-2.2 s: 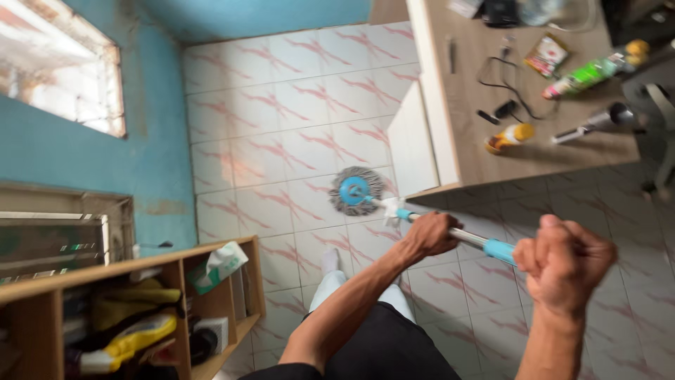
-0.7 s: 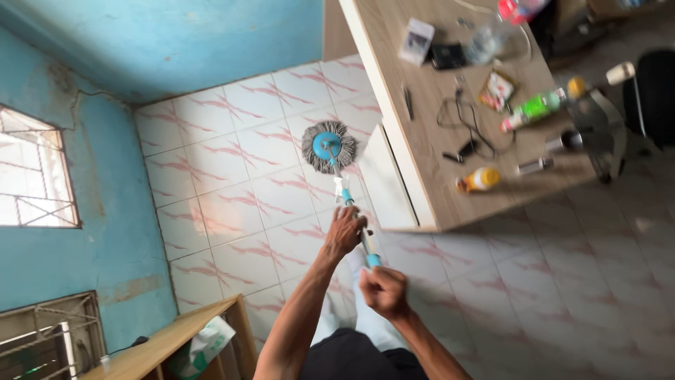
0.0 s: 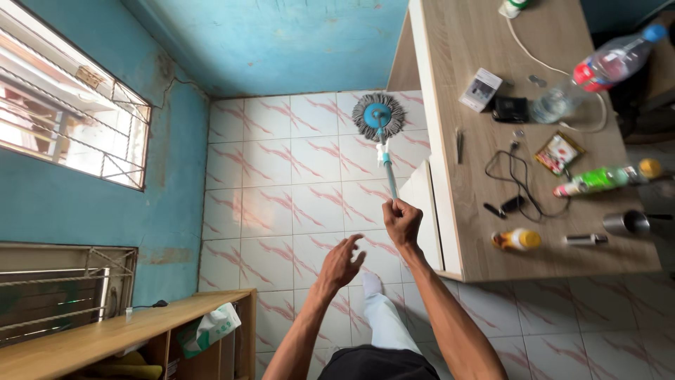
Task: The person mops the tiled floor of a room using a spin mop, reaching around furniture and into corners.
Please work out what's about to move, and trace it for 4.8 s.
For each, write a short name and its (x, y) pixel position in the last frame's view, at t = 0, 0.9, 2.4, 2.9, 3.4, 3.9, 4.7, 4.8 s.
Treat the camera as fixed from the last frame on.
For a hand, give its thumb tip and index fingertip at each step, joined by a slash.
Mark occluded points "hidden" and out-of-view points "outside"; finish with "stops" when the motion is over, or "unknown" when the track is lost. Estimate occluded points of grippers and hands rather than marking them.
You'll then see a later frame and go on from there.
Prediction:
spin mop with blue head and metal handle: (386, 159) (384, 228) (287, 313) (280, 328) outside (342, 356) (335, 312) (372, 312)
left hand: (365, 254)/(360, 234) (381, 296)/(389, 270) (349, 324)/(349, 314) (345, 324)/(334, 328) outside (383, 351)/(384, 346) (394, 319)/(388, 318) (418, 329)/(426, 327)
right hand: (389, 200)/(398, 217) (378, 318)/(390, 330) (389, 369)/outside (365, 369)/outside outside outside (431, 337)/(447, 371) (477, 360)/outside

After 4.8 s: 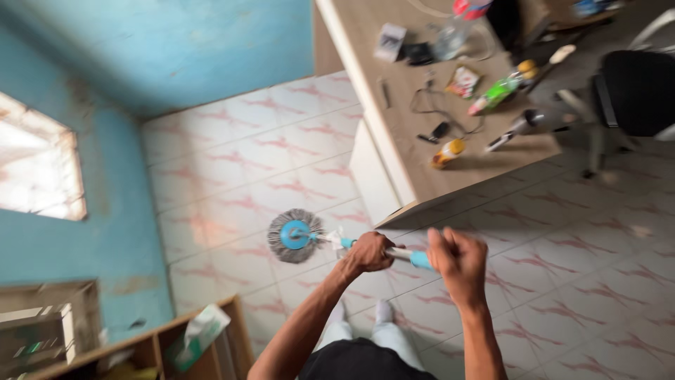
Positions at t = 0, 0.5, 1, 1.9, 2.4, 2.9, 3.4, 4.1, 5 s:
spin mop with blue head and metal handle: (346, 243) (339, 168) (316, 63) (350, 220) (348, 174) (328, 108) (329, 94) (345, 216) (481, 237)
left hand: (391, 254)/(397, 251) (359, 207)/(359, 201) (316, 166)/(311, 149) (411, 264)/(397, 266) (398, 225)/(387, 227) (345, 167)/(347, 163) (374, 137)/(360, 145) (392, 203)/(396, 197) (378, 254)/(380, 231)
right hand: (432, 232)/(452, 261) (357, 223)/(371, 237) (327, 104)/(337, 114) (382, 257)/(405, 278) (385, 227)/(399, 245) (324, 172)/(334, 174) (352, 138)/(368, 146) (380, 231)/(389, 194) (601, 208)/(583, 257)

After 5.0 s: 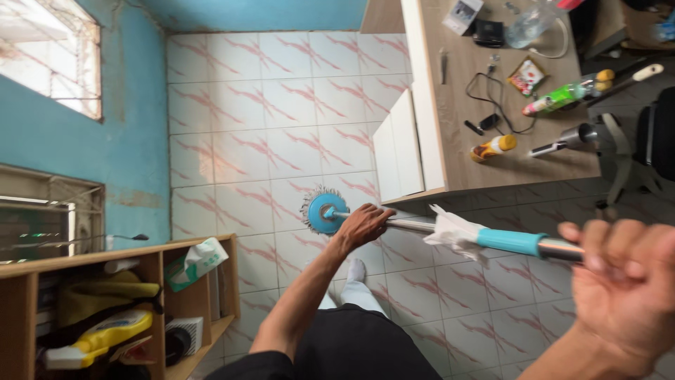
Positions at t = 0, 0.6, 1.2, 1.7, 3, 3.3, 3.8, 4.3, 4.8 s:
spin mop with blue head and metal handle: (501, 240) (500, 244) (297, 211) (259, 222) (407, 249) (285, 251) (357, 258) (559, 302) (478, 295)
left hand: (382, 233)/(390, 211) (358, 229)/(361, 216) (281, 218)/(272, 205) (320, 232)/(317, 224) (440, 263)/(438, 255) (315, 265)/(316, 255) (390, 259)/(378, 262) (584, 310)/(573, 309) (499, 296)/(496, 292)
right hand: (668, 238)/(625, 283) (629, 260)/(625, 282) (421, 202)/(421, 218) (373, 219)/(371, 245) (556, 286)/(556, 307) (371, 284)/(362, 288) (453, 287)/(444, 299) outside (663, 327)/(662, 348)

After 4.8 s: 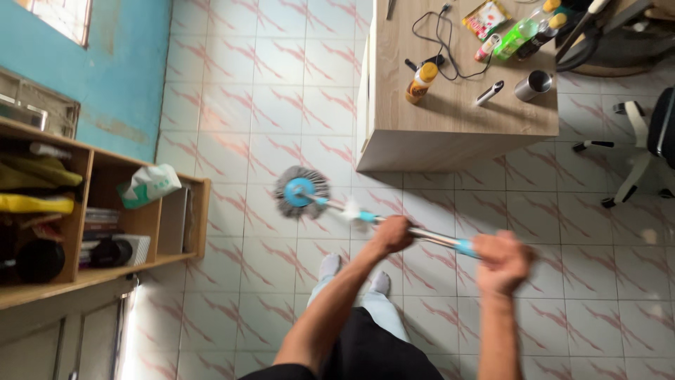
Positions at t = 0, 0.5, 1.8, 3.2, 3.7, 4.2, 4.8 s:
spin mop with blue head and metal handle: (367, 216) (316, 218) (489, 219) (382, 219) (266, 200) (348, 205) (348, 161)
left hand: (409, 236)/(408, 233) (354, 230)/(342, 231) (480, 248)/(486, 240) (427, 250)/(430, 241) (316, 208)/(310, 213) (383, 246)/(384, 243) (371, 202)/(369, 195)
right hand: (505, 241)/(506, 265) (386, 233)/(381, 256) (559, 245)/(544, 253) (506, 270)/(507, 306) (331, 228)/(331, 244) (384, 286)/(380, 300) (356, 229)/(357, 229)

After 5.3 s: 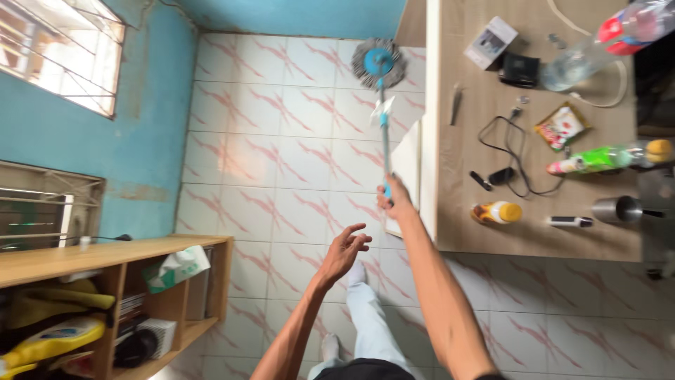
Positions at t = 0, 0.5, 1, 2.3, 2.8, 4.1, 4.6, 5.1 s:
spin mop with blue head and metal handle: (383, 119) (378, 177) (366, 336) (350, 112) (345, 184) (314, 306) (326, 124) (312, 117)
left hand: (363, 237)/(365, 226) (377, 269)/(372, 256) outside (346, 238)/(340, 220) (348, 259)/(347, 253) (327, 363)/(333, 346) (315, 229)/(324, 220) (294, 223)/(297, 216)
right hand: (386, 176)/(386, 176) (384, 239)/(381, 255) outside (354, 162)/(352, 167) (350, 244)/(349, 248) (328, 379)/outside (335, 165)/(338, 179) (311, 172)/(313, 178)

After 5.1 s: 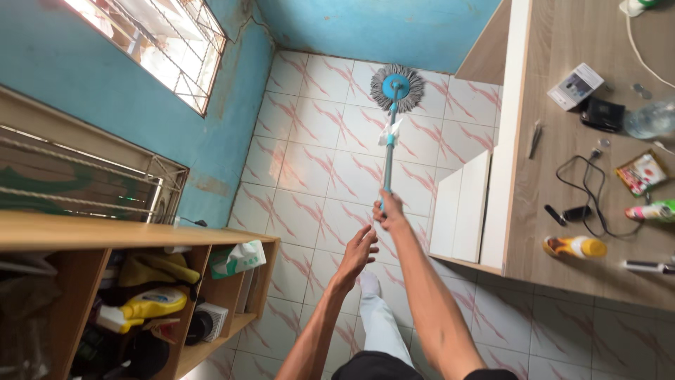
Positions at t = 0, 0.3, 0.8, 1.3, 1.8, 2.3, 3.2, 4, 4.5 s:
spin mop with blue head and metal handle: (390, 139) (384, 203) (361, 363) (364, 347) (393, 180) (387, 139) (335, 365) (344, 283) (369, 131)
left hand: (372, 234)/(370, 229) (372, 274)/(367, 266) outside outside (376, 278)/(379, 270) (369, 224)/(369, 224) outside (346, 337)/(353, 326) (350, 217)/(356, 215)
right hand: (381, 190)/(383, 195) (381, 255)/(379, 264) outside outside (393, 233)/(393, 239) (374, 191)/(376, 196) outside (339, 368)/(340, 361) (369, 185)/(371, 189)

